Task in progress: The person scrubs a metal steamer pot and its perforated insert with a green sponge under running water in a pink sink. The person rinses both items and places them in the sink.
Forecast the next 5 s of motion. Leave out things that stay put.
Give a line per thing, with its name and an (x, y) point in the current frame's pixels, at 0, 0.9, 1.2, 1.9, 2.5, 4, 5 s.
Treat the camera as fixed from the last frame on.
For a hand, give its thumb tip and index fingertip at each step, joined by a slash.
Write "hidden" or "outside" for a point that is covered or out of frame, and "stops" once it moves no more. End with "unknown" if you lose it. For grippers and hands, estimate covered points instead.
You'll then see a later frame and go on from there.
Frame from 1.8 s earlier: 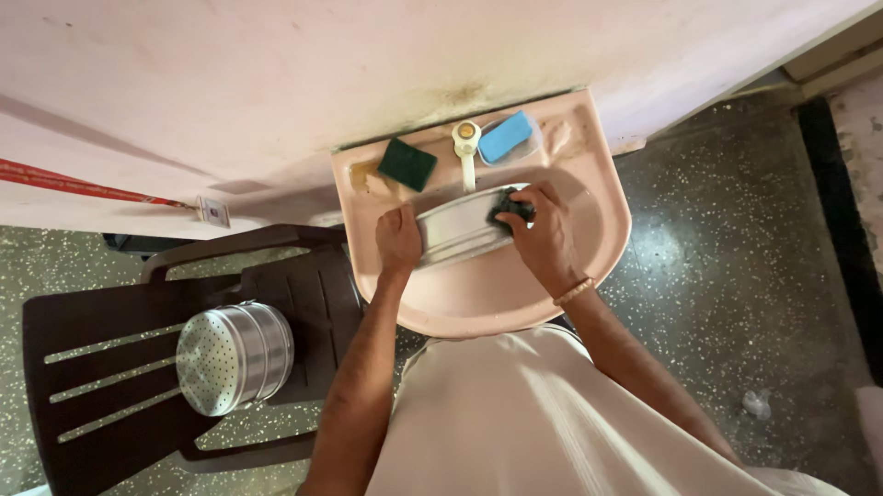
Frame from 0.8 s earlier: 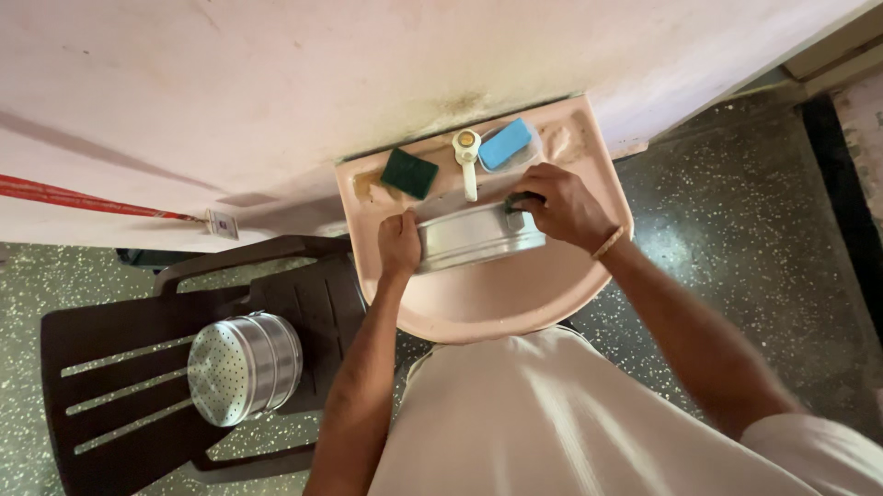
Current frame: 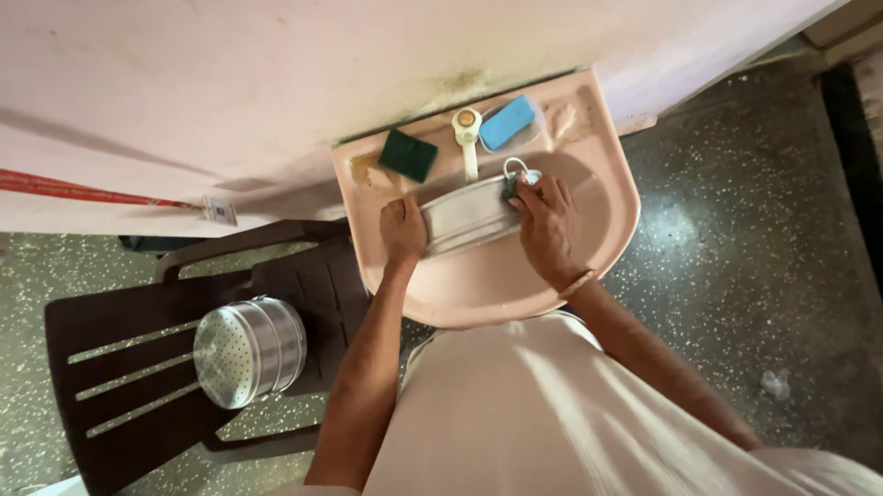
metal steamer pot with loop handles: (475, 216) (473, 215) (473, 214) (479, 208) (484, 212) (484, 197) (492, 201)
worn green scrub sponge: (512, 190) (535, 198) (531, 202) (506, 219) (528, 211) (482, 212) (444, 241)
left hand: (408, 192)/(412, 206) (400, 198)/(408, 211) (400, 199)/(409, 214) (411, 191)/(416, 207) (418, 189)/(421, 209) (429, 176)/(434, 193) (434, 193)/(432, 198)
right hand: (516, 202)/(517, 182) (539, 196)/(530, 183) (540, 210)/(533, 194) (515, 233)/(500, 219) (536, 221)/(531, 217) (484, 227)/(478, 219) (467, 252)/(449, 247)

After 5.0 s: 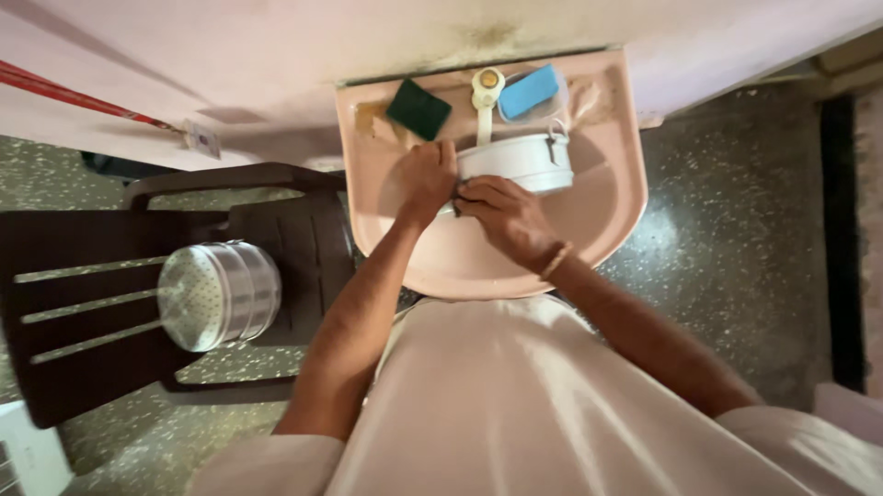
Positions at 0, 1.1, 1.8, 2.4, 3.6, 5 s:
worn green scrub sponge: (459, 197) (551, 176) (501, 194) (574, 65) (514, 58) (518, 85)
left hand: (450, 147)/(446, 152) (446, 134)/(445, 153) (451, 143)/(449, 150) (447, 131)/(448, 161) stops
right hand: (481, 212)/(464, 205) (558, 182)/(551, 186) (513, 178)/(507, 166) (567, 70)/(565, 60) (526, 66)/(505, 55) (521, 90)/(521, 84)

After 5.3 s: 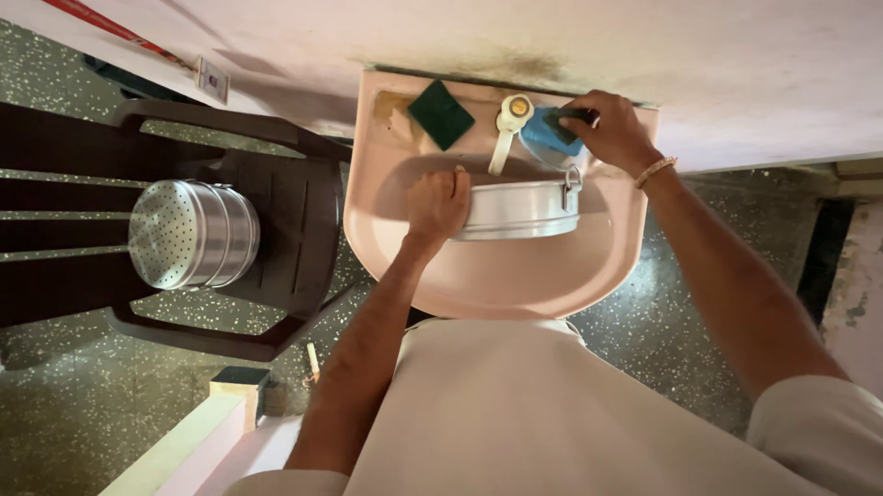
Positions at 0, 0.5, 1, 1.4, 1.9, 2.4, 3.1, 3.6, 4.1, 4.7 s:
metal steamer pot with loop handles: (513, 208) (514, 208) (515, 207) (519, 210) (512, 225) (516, 237) (500, 237) (517, 225) (508, 224) (504, 242)
worn green scrub sponge: (568, 123) (564, 133) (558, 143) (614, 139) (610, 252) (579, 274) (569, 260) (545, 261) (519, 262) (570, 254)
left hand: (460, 169)/(457, 195) (462, 168)/(459, 193) (462, 167)/(459, 193) (469, 166)/(459, 195) (469, 204)/(469, 197) (528, 216)/(497, 219) (543, 204)/(509, 212) (571, 197)/(540, 187) (573, 195)/(538, 192) (515, 206)/(471, 213)
right hand: (564, 123)/(564, 112) (569, 136)/(570, 123) (567, 147)/(557, 142) (627, 134)/(620, 130) (616, 257)/(613, 245) (584, 288)/(583, 262) (559, 274)/(558, 249) (443, 294)/(437, 271) (548, 314)/(537, 264) (570, 258)/(573, 244)

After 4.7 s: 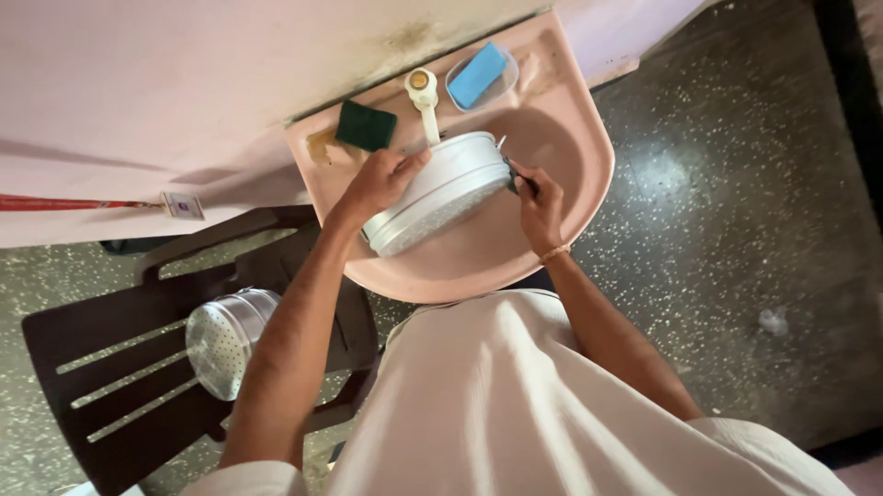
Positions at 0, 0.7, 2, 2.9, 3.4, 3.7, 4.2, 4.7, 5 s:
metal steamer pot with loop handles: (439, 193) (445, 190) (437, 183) (444, 173) (448, 181) (440, 181) (448, 185) (436, 194) (449, 183)
worn green scrub sponge: (515, 175) (515, 173) (489, 172) (477, 168) (518, 176) (444, 183) (423, 205) (462, 185) (395, 211)
left hand: (425, 155)/(399, 184) (427, 153)/(400, 181) (428, 145)/(399, 176) (434, 140)/(405, 171) (436, 144)/(404, 176) (438, 147)/(411, 175) (455, 155)/(422, 180) (469, 147)/(441, 169) (476, 137)/(446, 157)
right hand: (517, 178)/(512, 164) (521, 178)/(513, 163) (501, 178)/(496, 168) (496, 175)/(485, 169) (524, 175)/(521, 166) (474, 202)/(449, 187) (440, 211)/(421, 206) (476, 191)/(456, 186) (403, 230)/(378, 225)

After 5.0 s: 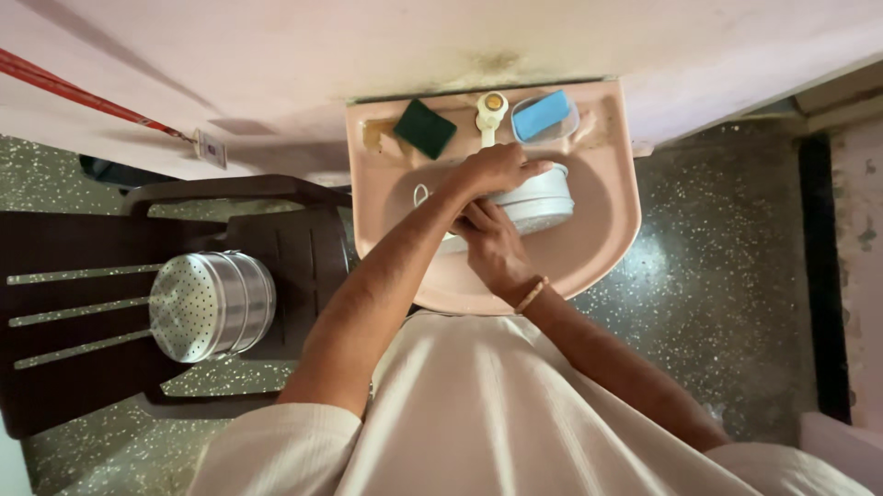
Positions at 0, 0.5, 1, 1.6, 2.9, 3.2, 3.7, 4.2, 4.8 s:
metal steamer pot with loop handles: (508, 203) (513, 192) (509, 198) (488, 199) (488, 183) (491, 181) (497, 179) (487, 182) (493, 187)
worn green scrub sponge: (469, 214) (508, 200) (539, 189) (535, 206) (549, 189) (482, 197) (502, 189) (546, 182) (518, 196)
left hand: (551, 168)/(511, 178) (512, 167)/(484, 188) (475, 169)/(470, 193) (515, 158)/(485, 182) (506, 133)/(479, 163) (508, 136)/(478, 167) (516, 135)/(488, 165) (505, 133)/(481, 164) (517, 141)/(489, 173)
right hand: (470, 233)/(449, 222) (521, 209)/(501, 195) (552, 198)/(545, 182) (537, 219)/(528, 210) (553, 204)/(538, 192) (497, 221)/(471, 209) (501, 223)/(485, 203) (538, 198)/(534, 186) (529, 220)/(513, 197)

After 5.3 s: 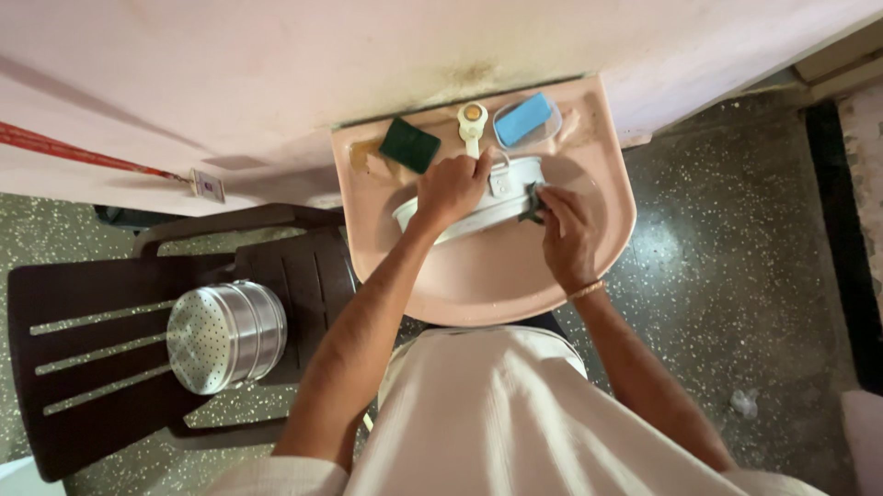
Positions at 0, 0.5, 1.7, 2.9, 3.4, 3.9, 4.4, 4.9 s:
worn green scrub sponge: (534, 203) (481, 222) (532, 211) (531, 212) (541, 202) (544, 203) (545, 200) (514, 209)
left hand: (492, 152)/(473, 186) (521, 148)/(498, 170) (479, 178)/(466, 186) (478, 171)/(463, 184) (475, 169)/(459, 184) (481, 169)/(470, 177) (486, 174)/(458, 195) (486, 178)/(456, 199)
right hand: (545, 210)/(538, 191) (487, 245)/(468, 226) (543, 210)/(537, 193) (544, 207)/(538, 203) (550, 197)/(553, 182) (535, 210)/(542, 188) (546, 211)/(539, 194) (533, 223)/(520, 206)

